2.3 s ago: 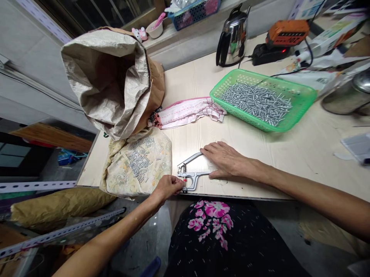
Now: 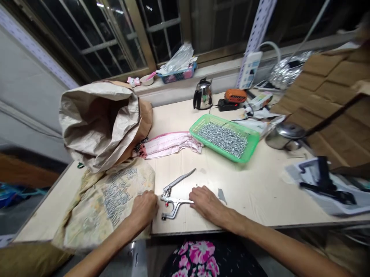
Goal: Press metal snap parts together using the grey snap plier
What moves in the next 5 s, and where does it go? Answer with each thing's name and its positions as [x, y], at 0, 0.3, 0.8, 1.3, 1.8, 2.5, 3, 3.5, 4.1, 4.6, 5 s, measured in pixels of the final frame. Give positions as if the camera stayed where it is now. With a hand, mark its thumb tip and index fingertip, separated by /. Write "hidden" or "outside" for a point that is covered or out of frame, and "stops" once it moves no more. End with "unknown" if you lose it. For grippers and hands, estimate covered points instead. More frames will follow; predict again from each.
small metal snap pin: hidden hidden hidden hidden [143, 197] [120, 204] [164, 207] [166, 210] [167, 210] [167, 213] [168, 215]
left hand: [156, 204]/[156, 208] [177, 149]/[174, 131] [135, 193]/[138, 198] [138, 192]/[139, 194] [145, 197]/[145, 198] [123, 207]/[123, 205] [164, 206]/[164, 209] [169, 208]/[165, 211] [171, 210]/[164, 215] [173, 214]/[164, 219] [174, 215]/[164, 220]
right hand: [192, 204]/[193, 204] [193, 203]/[193, 204] [193, 202]/[194, 205] [194, 203]/[195, 205] [143, 196]/[146, 196] [126, 192]/[122, 183] [190, 204]/[191, 204] [193, 199]/[193, 207] [192, 199]/[193, 207] [193, 201]/[192, 208] [193, 208]/[184, 179]

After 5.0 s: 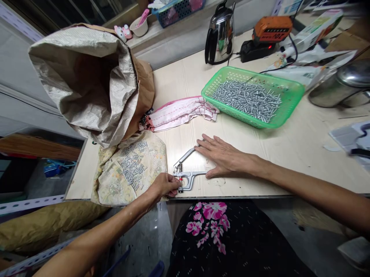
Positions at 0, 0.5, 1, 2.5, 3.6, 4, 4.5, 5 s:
grey snap plier: [190, 172] [191, 172] [197, 169] [188, 173] [187, 170] [189, 171] [189, 173] [186, 174]
left hand: [187, 184]/[178, 188] [185, 184]/[178, 190] [205, 176]/[206, 154] [182, 182]/[174, 189] [154, 146]/[156, 146] [196, 157]/[196, 148] [201, 148]/[202, 142] [153, 160]/[155, 160]
right hand: [206, 177]/[195, 150] [207, 173]/[200, 159] [210, 178]/[202, 158] [201, 177]/[203, 178] [201, 171]/[202, 176] [204, 174]/[201, 174] [206, 175]/[204, 177] [203, 178]/[200, 169]

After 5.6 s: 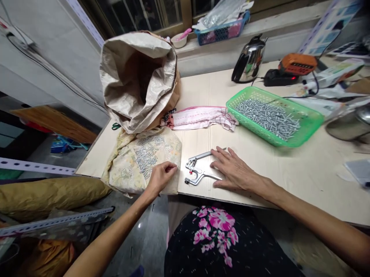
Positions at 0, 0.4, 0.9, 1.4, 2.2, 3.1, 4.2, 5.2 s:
grey snap plier: [200, 171] [200, 170] [201, 171] [201, 172] [209, 170] [201, 174] [220, 183] [199, 177]
small metal snap pin: [177, 167] [187, 174] [189, 176] [189, 179] hidden hidden hidden hidden
left hand: [175, 169]/[176, 170] [189, 174]/[186, 178] [191, 176]/[187, 181] [192, 180]/[186, 184] [217, 178]/[220, 160] [191, 174]/[184, 178] [255, 157]/[253, 150] [167, 148]/[168, 151]
right hand: [214, 185]/[213, 168] [213, 174]/[214, 178] [217, 172]/[217, 179] [213, 181]/[211, 156] [217, 179]/[216, 166] [220, 168]/[215, 159] [219, 159]/[217, 162] [210, 182]/[209, 182]

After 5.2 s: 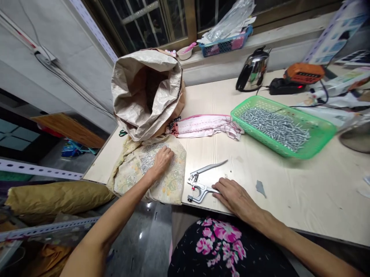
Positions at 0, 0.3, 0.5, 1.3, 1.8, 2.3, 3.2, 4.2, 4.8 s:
grey snap plier: [204, 186] [205, 184] [207, 182] [208, 182] [209, 182] [209, 182] [218, 179] [206, 181] [205, 178]
small metal snap pin: hidden [183, 166] [194, 185] [197, 189] [197, 189] [196, 190] hidden hidden hidden
left hand: [172, 155]/[173, 158] [182, 164]/[182, 166] [194, 184]/[193, 187] [199, 187]/[193, 193] [199, 187]/[193, 193] [198, 187]/[193, 193] [222, 184]/[219, 179] [199, 182]/[194, 180] [234, 137]/[230, 131]
right hand: [215, 192]/[215, 193] [219, 189]/[220, 196] [221, 188]/[221, 195] [219, 185]/[220, 189] [222, 191]/[219, 161] [226, 189]/[215, 164] [226, 181]/[227, 183] [222, 189]/[221, 181] [219, 185]/[219, 186]

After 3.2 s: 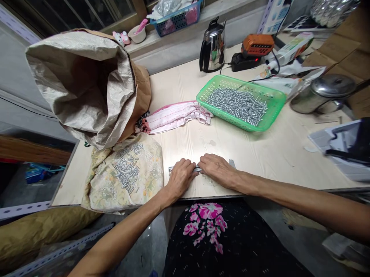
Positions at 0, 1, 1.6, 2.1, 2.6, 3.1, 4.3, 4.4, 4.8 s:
grey snap plier: [194, 169] [182, 175] [183, 171] [182, 173] [181, 174] [179, 175] [180, 175] stops
left hand: [198, 172]/[196, 168] [177, 177]/[172, 177] [187, 130]/[185, 123] [136, 154]/[140, 155] [137, 160]/[139, 164] [169, 181]/[171, 181] [171, 183]/[171, 186] [172, 184]/[170, 188] [177, 188]/[170, 193]
right hand: [201, 169]/[202, 171] [197, 178]/[197, 171] [196, 174]/[196, 175] [197, 174]/[196, 176] [195, 175]/[197, 176] [195, 173]/[198, 177] [197, 173]/[196, 178] [197, 172]/[197, 178] [195, 180]/[194, 171]

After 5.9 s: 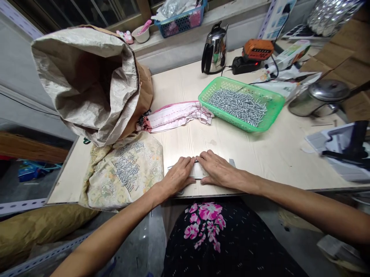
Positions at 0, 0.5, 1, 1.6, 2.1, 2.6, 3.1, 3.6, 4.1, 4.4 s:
grey snap plier: [191, 169] [192, 170] [190, 165] [186, 168] [186, 168] [188, 167] [204, 166] [186, 163] [187, 169] [188, 169]
left hand: [197, 178]/[199, 161] [197, 173]/[196, 172] [201, 165]/[198, 165] [175, 164]/[172, 163] [175, 175]/[172, 181] [172, 172]/[171, 178] [220, 156]/[220, 148] [199, 177]/[197, 165] [136, 170]/[139, 173] [131, 169]/[135, 173]
right hand: [202, 180]/[198, 165] [200, 172]/[200, 169] [202, 161]/[205, 161] [205, 163]/[200, 146] [199, 149]/[197, 152] [201, 145]/[198, 148] [200, 145]/[198, 147] [200, 146]/[197, 144] [198, 173]/[194, 169] [198, 169]/[195, 169]

